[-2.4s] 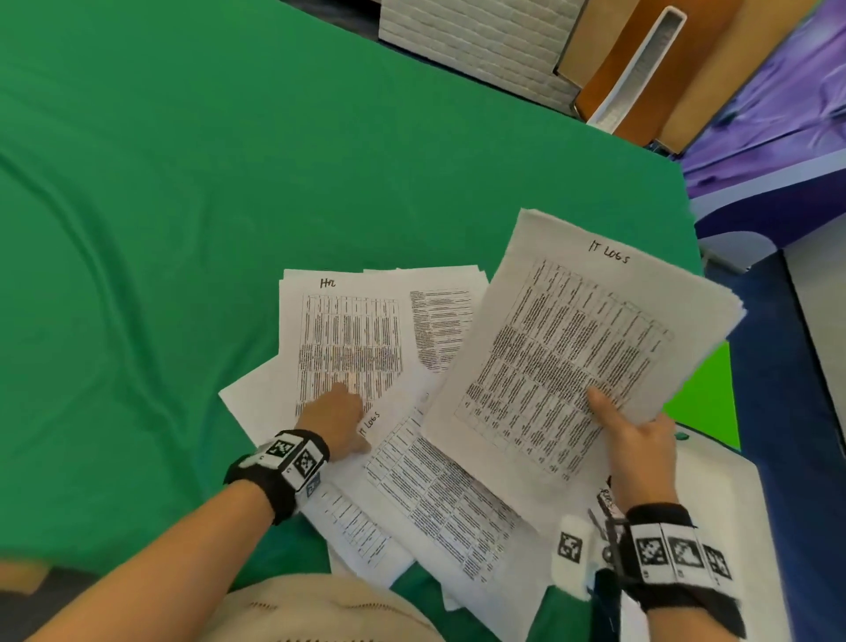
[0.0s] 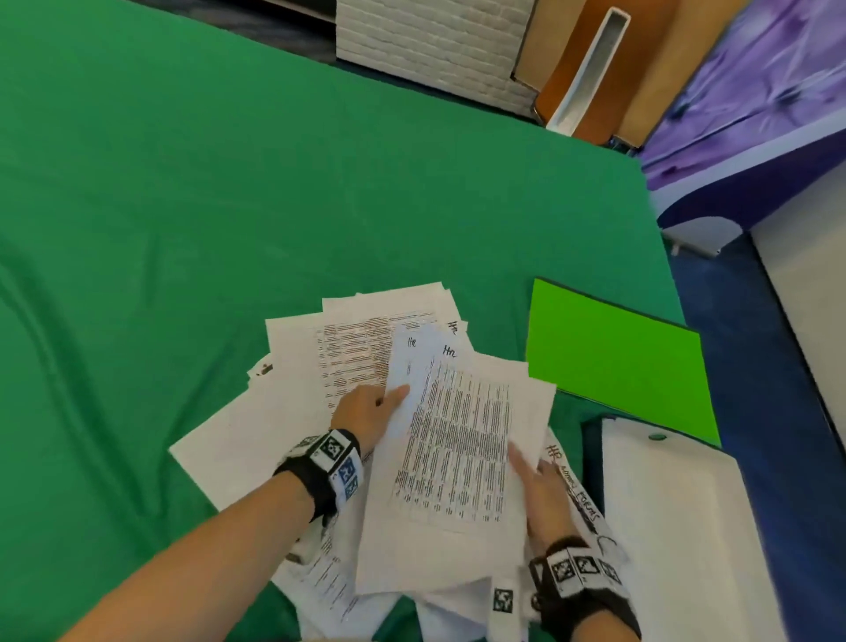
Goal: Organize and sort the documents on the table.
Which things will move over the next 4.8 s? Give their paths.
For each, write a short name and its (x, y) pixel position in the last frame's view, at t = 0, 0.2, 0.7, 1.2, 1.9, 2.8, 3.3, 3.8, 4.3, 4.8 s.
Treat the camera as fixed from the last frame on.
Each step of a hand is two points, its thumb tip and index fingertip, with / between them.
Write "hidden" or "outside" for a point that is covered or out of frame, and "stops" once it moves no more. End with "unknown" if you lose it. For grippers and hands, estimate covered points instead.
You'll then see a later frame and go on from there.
stack of printed documents: (456, 470) (454, 461) (456, 457) (457, 367) (446, 342) (482, 452) (473, 464) (506, 477) (455, 462) (566, 398)
printed table sheet marked HR: (350, 364) (350, 364) (350, 364) (350, 364) (350, 364) (376, 363) (343, 280) (456, 402) hidden hidden
printed table sheet marked HR: hidden hidden hidden (331, 520) (331, 520) (331, 520) (331, 520) (331, 520) (338, 552) (366, 496)
left hand: (408, 389)/(383, 422) (377, 375)/(358, 405) (419, 397)/(406, 400) (417, 351)/(396, 326) (400, 352)/(368, 312) (323, 337)/(304, 319) (291, 252)/(293, 255) (364, 382)/(363, 388) (370, 434)/(356, 455) (346, 412)/(334, 409)
right hand: (507, 444)/(506, 444) (505, 473)/(502, 459) (495, 459)/(505, 428) (481, 408)/(490, 374) (461, 400)/(470, 382) (525, 474)/(531, 465) (514, 474)/(521, 458) (503, 474)/(505, 458) (504, 445)/(497, 444) (595, 425)/(616, 409)

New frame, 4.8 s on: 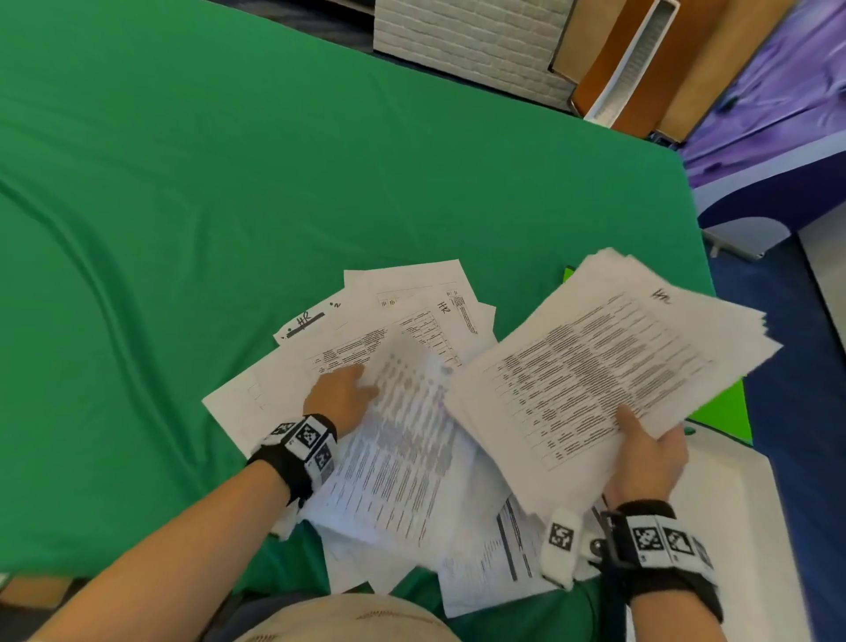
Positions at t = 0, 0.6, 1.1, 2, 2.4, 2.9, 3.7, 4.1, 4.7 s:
stack of printed documents: (595, 377) (596, 400) (596, 402) (541, 420) (473, 481) (547, 406) stops
printed table sheet marked HR: (399, 450) (407, 427) (401, 384) (378, 287) (367, 230) (419, 422) (456, 408) (445, 405) (446, 407)
left hand: (377, 383)/(364, 381) (370, 394)/(335, 399) (383, 337)/(373, 312) (334, 238)/(333, 215) (303, 194)/(305, 176) (391, 356)/(378, 375) (360, 371)/(348, 375) (354, 348)/(349, 359) (395, 367)/(373, 365)
right hand: (622, 408)/(644, 395) (620, 430)/(642, 417) (621, 435)/(639, 421) (573, 441)/(589, 422) (517, 458)/(536, 450) (491, 434)/(510, 433) (513, 444)/(518, 450) (488, 444)/(485, 440) (485, 442)/(479, 435)

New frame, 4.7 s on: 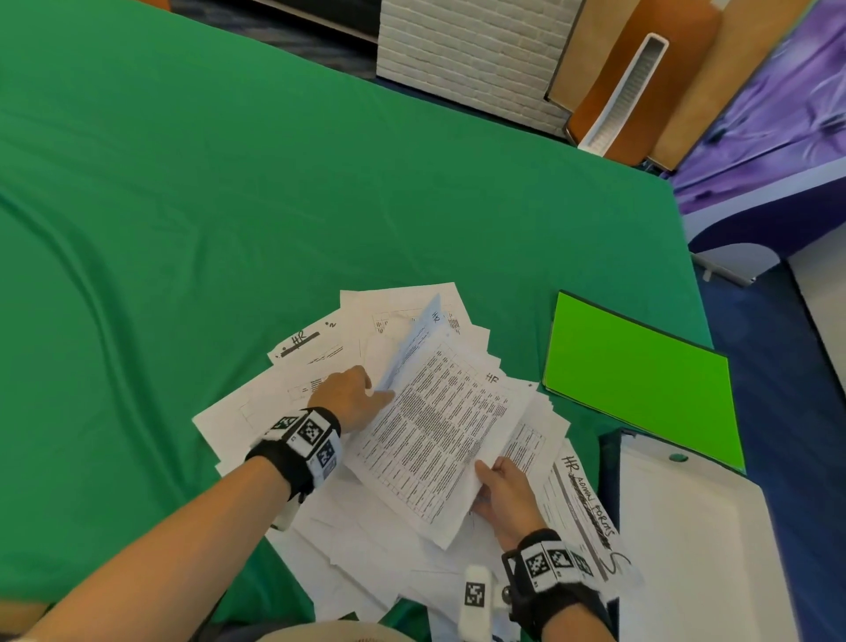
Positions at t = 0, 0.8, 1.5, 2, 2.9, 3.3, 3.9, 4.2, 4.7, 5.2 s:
stack of printed documents: (539, 437) (539, 437) (539, 437) (529, 479) (525, 482) (522, 479) (544, 457) (573, 392) (484, 481) (431, 462)
printed table sheet marked HR: (436, 434) (499, 446) (440, 441) (400, 414) (431, 431) (409, 422) (416, 427) (411, 424) hidden hidden
left hand: (388, 390)/(366, 387) (373, 421)/(347, 408) (403, 415)/(371, 399) (332, 390)/(324, 382) (395, 418)/(396, 399) (361, 413)/(331, 429) (366, 418)/(350, 419) (370, 418)/(363, 411) (443, 452)/(373, 375) (383, 401)/(338, 403)
right hand: (477, 467)/(471, 459) (525, 482)/(524, 469) (468, 456)/(467, 447) (536, 481)/(605, 482) (557, 486)/(601, 485) (549, 478)/(600, 485) (591, 453)/(603, 464) (618, 413)/(616, 403) (510, 477)/(510, 469) (477, 454)/(493, 443)

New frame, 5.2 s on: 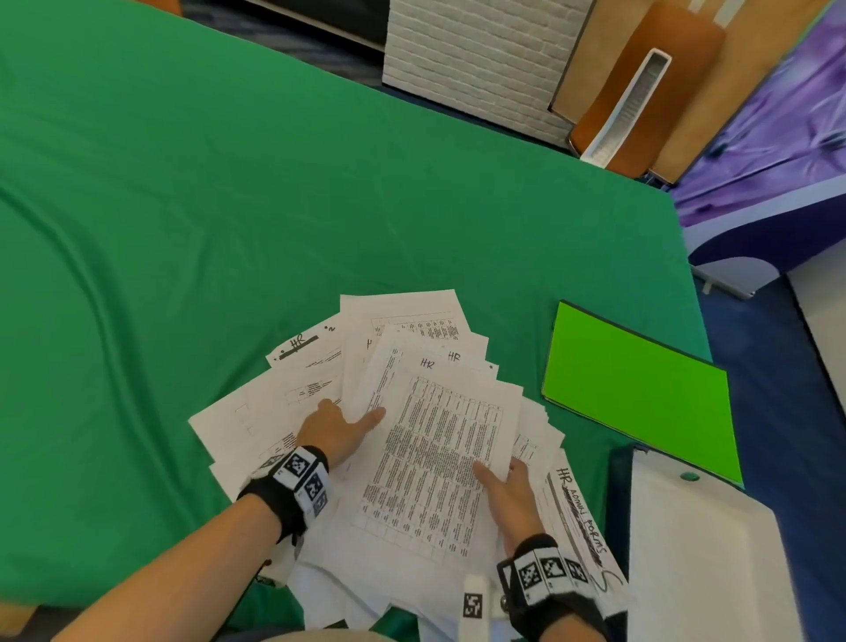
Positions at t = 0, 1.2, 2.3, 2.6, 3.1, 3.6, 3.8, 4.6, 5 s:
stack of printed documents: (430, 470) (569, 393) (508, 505) (482, 498) (492, 478) (505, 375) (473, 418) (482, 418) (485, 403)
left hand: (382, 407)/(337, 408) (421, 396)/(399, 364) (423, 443)/(397, 418) (433, 451)/(398, 431) (456, 452)/(451, 403) (429, 387)/(415, 337) (397, 419)/(371, 338) (420, 364)/(418, 346) (420, 355)/(401, 319)
right hand: (475, 463)/(491, 452) (593, 404)/(596, 399) (547, 519)/(553, 518) (528, 507)/(530, 493) (522, 492)/(527, 478) (510, 429)/(528, 397) (489, 464)/(507, 432) (492, 435)/(518, 408) (473, 438)/(505, 415)

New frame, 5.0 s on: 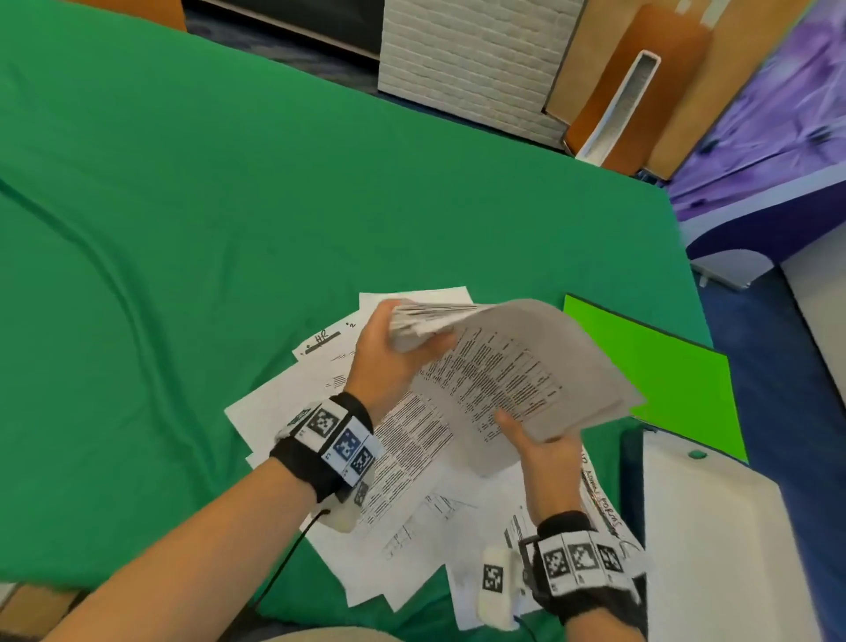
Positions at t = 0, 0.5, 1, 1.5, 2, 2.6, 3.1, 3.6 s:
stack of printed documents: (516, 377) (565, 389) (521, 463) (469, 427) (488, 307) (460, 441) (545, 454) (541, 485)
printed table sheet marked HR: (403, 450) (403, 450) (431, 411) hidden hidden hidden hidden hidden
task list sheets: (416, 298) (416, 298) (416, 298) (416, 298) (416, 298) (416, 298) (416, 298) (482, 353)
left hand: (451, 339)/(431, 308) (373, 394)/(339, 364) (389, 400)/(374, 391) (442, 413)/(442, 382) (422, 329)/(409, 297) (409, 405)/(392, 390) (422, 388)/(370, 392) (432, 385)/(406, 372)
right hand: (500, 416)/(528, 393) (601, 405)/(607, 408) (545, 476)/(556, 462) (507, 446)/(507, 429) (506, 366)/(514, 353) (515, 430)/(524, 408) (591, 472)/(607, 458) (597, 487)/(608, 477)

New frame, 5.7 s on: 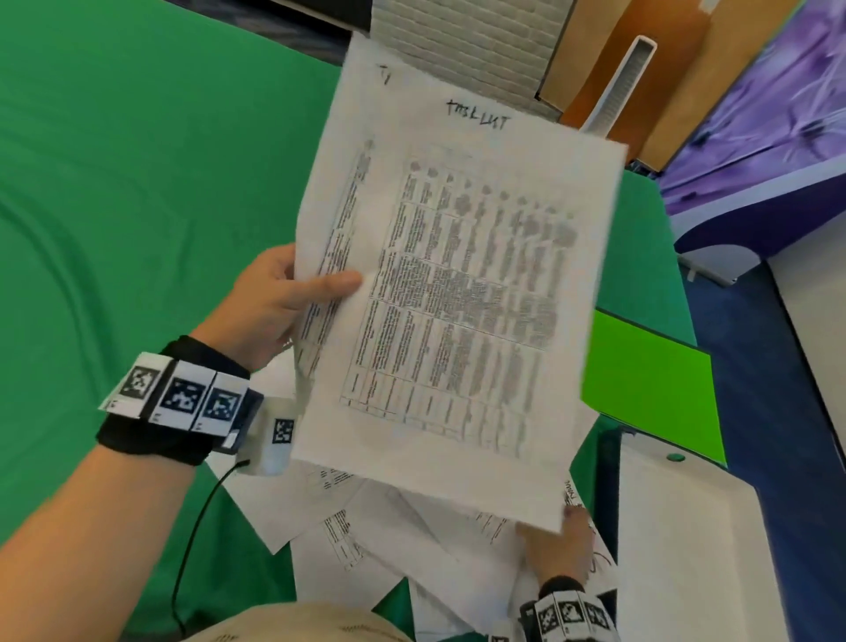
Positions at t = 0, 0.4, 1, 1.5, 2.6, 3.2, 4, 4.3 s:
stack of printed documents: (463, 549) (458, 569) (479, 472) (545, 398) (581, 419) (548, 448) (500, 456) (481, 464)
task list sheets: (456, 298) (502, 444) hidden hidden hidden hidden hidden hidden
printed sheets marked HR: (350, 391) (350, 391) (350, 391) (350, 391) (350, 391) (357, 387) (408, 359) (364, 368)
left hand: (354, 281)/(364, 266) (446, 398)/(439, 385) (453, 438)/(420, 419) (466, 379)/(466, 345) (362, 398)/(335, 363) (342, 348)/(335, 349) (372, 356)/(352, 386) (329, 340)/(327, 341)
right hand: (527, 525)/(553, 519) (597, 295)/(555, 307) (529, 482)/(530, 491) (546, 446)/(562, 418) (590, 463)/(603, 461) (564, 480)/(579, 478) (495, 472)/(497, 464) (491, 485)/(493, 477)

